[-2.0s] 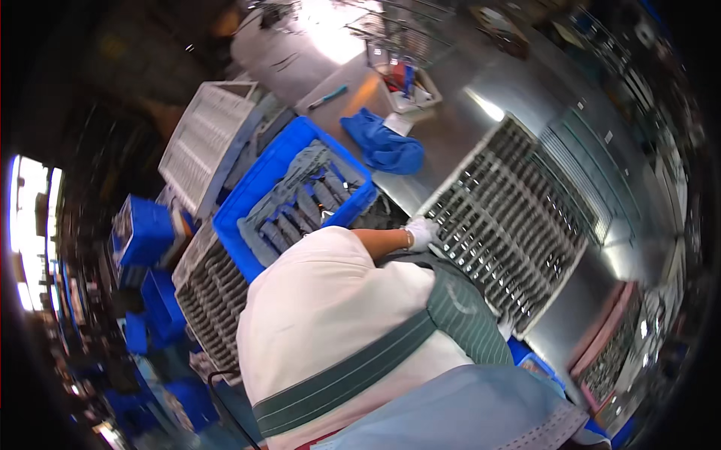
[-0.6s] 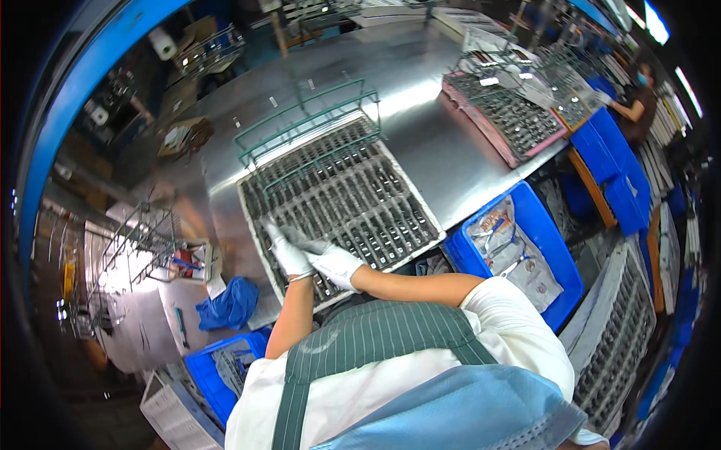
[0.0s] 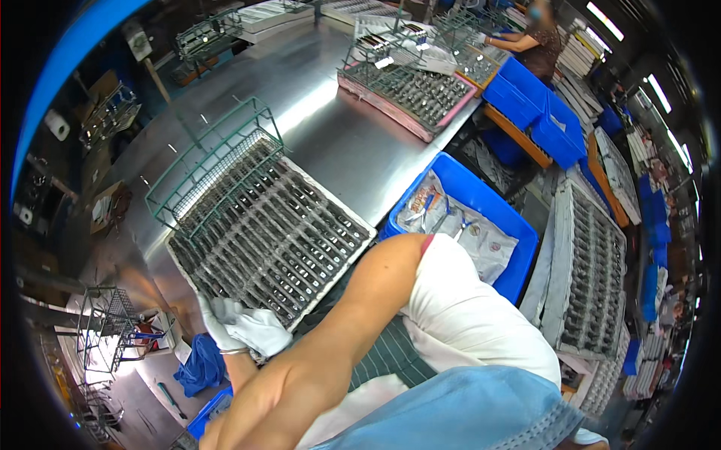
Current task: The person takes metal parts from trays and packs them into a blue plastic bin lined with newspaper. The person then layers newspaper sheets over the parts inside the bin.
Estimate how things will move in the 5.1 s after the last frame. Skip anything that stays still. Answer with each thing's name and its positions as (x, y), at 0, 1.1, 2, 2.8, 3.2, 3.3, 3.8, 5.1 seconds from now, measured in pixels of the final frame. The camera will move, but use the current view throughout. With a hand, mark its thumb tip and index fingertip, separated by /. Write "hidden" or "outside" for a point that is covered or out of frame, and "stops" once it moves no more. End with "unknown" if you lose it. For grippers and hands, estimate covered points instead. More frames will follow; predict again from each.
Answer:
white work glove: (257, 330) (274, 337) (261, 326) (248, 263) (271, 267) (270, 276) (306, 286) hidden
left hand: (199, 297)/(215, 317) (232, 304)/(242, 328) (213, 292)/(225, 297) (207, 275)/(221, 266) (233, 282)/(240, 286) (271, 281)/(270, 285) (307, 285)/(304, 285) (201, 341)/(201, 335)
right hand: outside outside outside (276, 290)/(259, 270) (278, 258)/(280, 258) (282, 267)/(283, 264) (319, 283)/(318, 282) (244, 290)/(239, 290)

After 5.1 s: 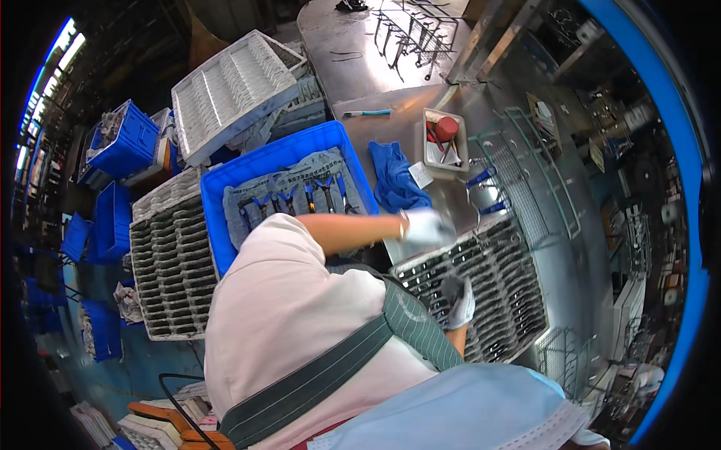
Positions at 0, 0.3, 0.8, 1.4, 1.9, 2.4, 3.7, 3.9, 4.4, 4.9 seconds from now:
chrome and blue lever handle: hidden hidden (410, 81) (380, 59) (473, 226) outside outside stops
chrome and blue lever handle: hidden hidden hidden (379, 74) (463, 208) (483, 385) (448, 429) (431, 442) (428, 427) (425, 424)
left hand: (450, 242)/(451, 237) (403, 85)/(396, 82) (419, 85)/(414, 84) (388, 67)/(389, 69) (454, 226)/(460, 221) (488, 390)/(472, 389) (443, 430)/(453, 425) (446, 411)/(447, 404) (443, 393)/(440, 387) (442, 384)/(439, 377)
right hand: (461, 289)/(460, 279) (454, 296)/(447, 292) (449, 292)/(434, 296) (432, 284)/(424, 294) (456, 275)/(463, 268) outside/(433, 448) (435, 435)/(441, 430) (421, 446)/(426, 443) (420, 423)/(417, 422) (424, 423)/(426, 421)

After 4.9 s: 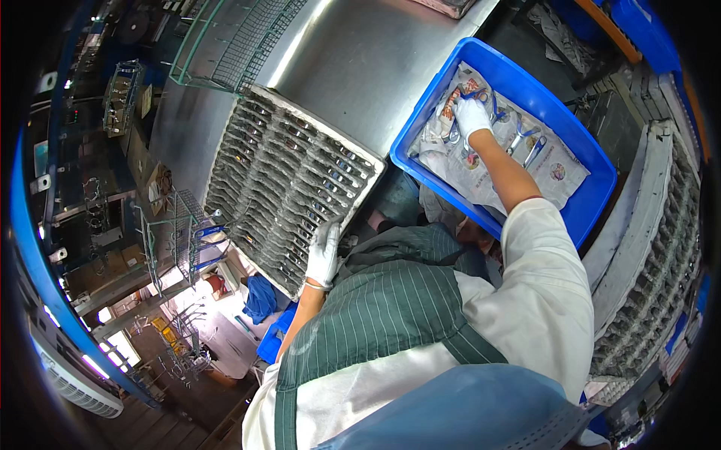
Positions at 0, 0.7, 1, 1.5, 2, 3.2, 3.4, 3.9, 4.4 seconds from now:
chrome and blue lever handle: (462, 110) (469, 107) hidden hidden hidden hidden hidden hidden (473, 121)
chrome and blue lever handle: hidden hidden hidden hidden (220, 327) (231, 317) (238, 283) (288, 249) (364, 207)
chrome and blue lever handle: hidden hidden hidden hidden hidden hidden hidden (189, 294) (183, 264)
left hand: (334, 230)/(339, 222) (342, 241)/(342, 230) (339, 238)/(336, 229) (264, 267)/(266, 259) (214, 327)/(218, 334) (225, 314)/(224, 311) (225, 296)/(222, 291) (194, 278)/(197, 277) (192, 245)/(202, 236)
right hand: (460, 115)/(458, 111) (455, 117)/(455, 103) (448, 105)/(450, 86) (310, 207)/(302, 189) (286, 239)/(291, 225) (257, 302)/(246, 296) (259, 288)/(263, 282) (297, 265)/(318, 269) (362, 222)/(388, 209)

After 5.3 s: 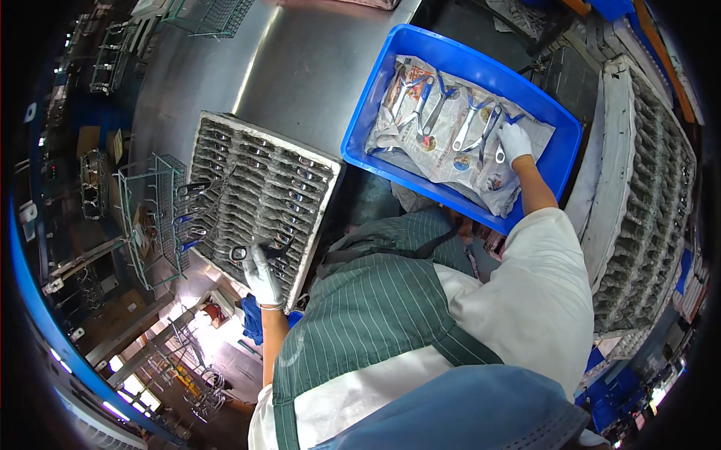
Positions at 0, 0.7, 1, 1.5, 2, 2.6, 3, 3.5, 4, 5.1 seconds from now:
chrome and blue lever handle: (259, 252) (425, 131) (526, 142) hidden hidden hidden (516, 150) stops
chrome and blue lever handle: hidden hidden hidden hidden hidden (206, 309) (207, 299) (209, 283) (212, 258) (388, 108)
chrome and blue lever handle: hidden hidden hidden hidden hidden hidden hidden hidden (202, 262) (312, 169)
left hand: (254, 249)/(263, 245) (351, 164)/(359, 156) (334, 193)/(341, 185) (306, 220)/(308, 210) (240, 274)/(241, 270) (208, 301)/(209, 308) (214, 299)/(209, 300) (157, 256)/(159, 264) (205, 255)/(219, 239) (344, 157)/(351, 135)
right hand: (501, 133)/(504, 134) (424, 141)/(428, 128) (516, 142)/(523, 141) (519, 138)/(527, 139) (338, 116)/(341, 97) (308, 187)/(316, 166) (302, 215)/(303, 202) (330, 228)/(329, 216) (275, 250)/(280, 232) (401, 103)/(396, 97)

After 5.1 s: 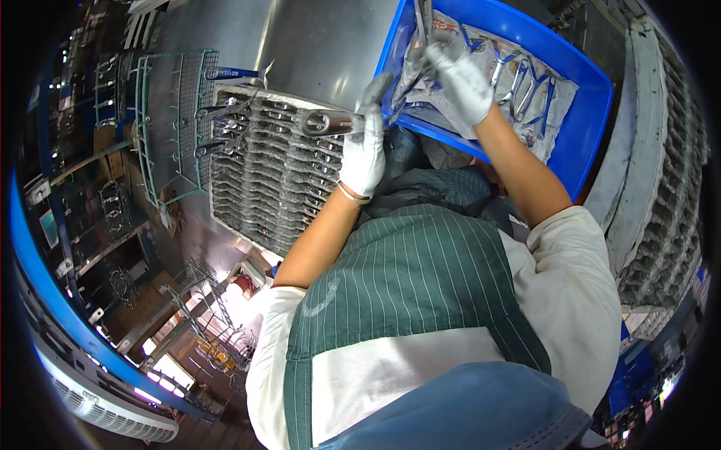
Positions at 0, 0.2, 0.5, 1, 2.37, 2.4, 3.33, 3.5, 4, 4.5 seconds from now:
white work glove: hidden hidden hidden hidden (421, 120) (421, 120) (304, 173) (320, 223) hidden hidden
chrome and blue lever handle: (415, 58) (445, 63) (423, 113) (431, 115) stops
chrome and blue lever handle: (338, 124) (306, 131) (314, 146) (346, 138) hidden hidden hidden hidden hidden hidden
left hand: (372, 108)/(378, 87) (327, 124)/(357, 114) (327, 141)/(360, 136) (377, 124)/(378, 107) (378, 122)/(370, 104) (378, 113)/(370, 94) (252, 184)/(276, 176) (310, 206)/(309, 211) (355, 233)/(343, 228) (347, 235)/(337, 228)
right hand: (429, 52)/(422, 47) (444, 70)/(445, 62) (438, 118)/(431, 109) (391, 150)/(383, 125) (407, 115)/(406, 95) (393, 120)/(391, 100) (323, 218)/(305, 211) (292, 382)/(263, 371) (340, 397)/(322, 386) unknown

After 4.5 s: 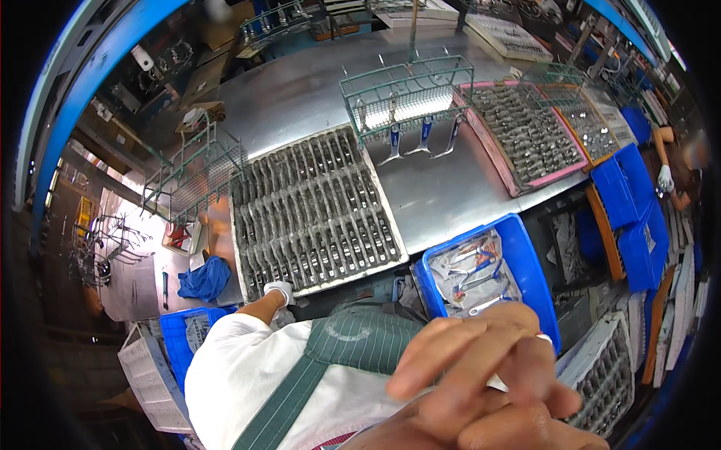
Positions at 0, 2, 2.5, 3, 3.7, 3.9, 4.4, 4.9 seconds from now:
white work glove: hidden hidden hidden hidden (305, 276) (303, 243) (285, 249) (273, 266)
right hand: (591, 393)/(478, 424) (599, 339)/(488, 296) outside/(589, 433) (447, 353)/(453, 293) (377, 298)/(364, 282) (340, 283)/(330, 268) (310, 241)/(312, 242) (288, 264)/(284, 259)

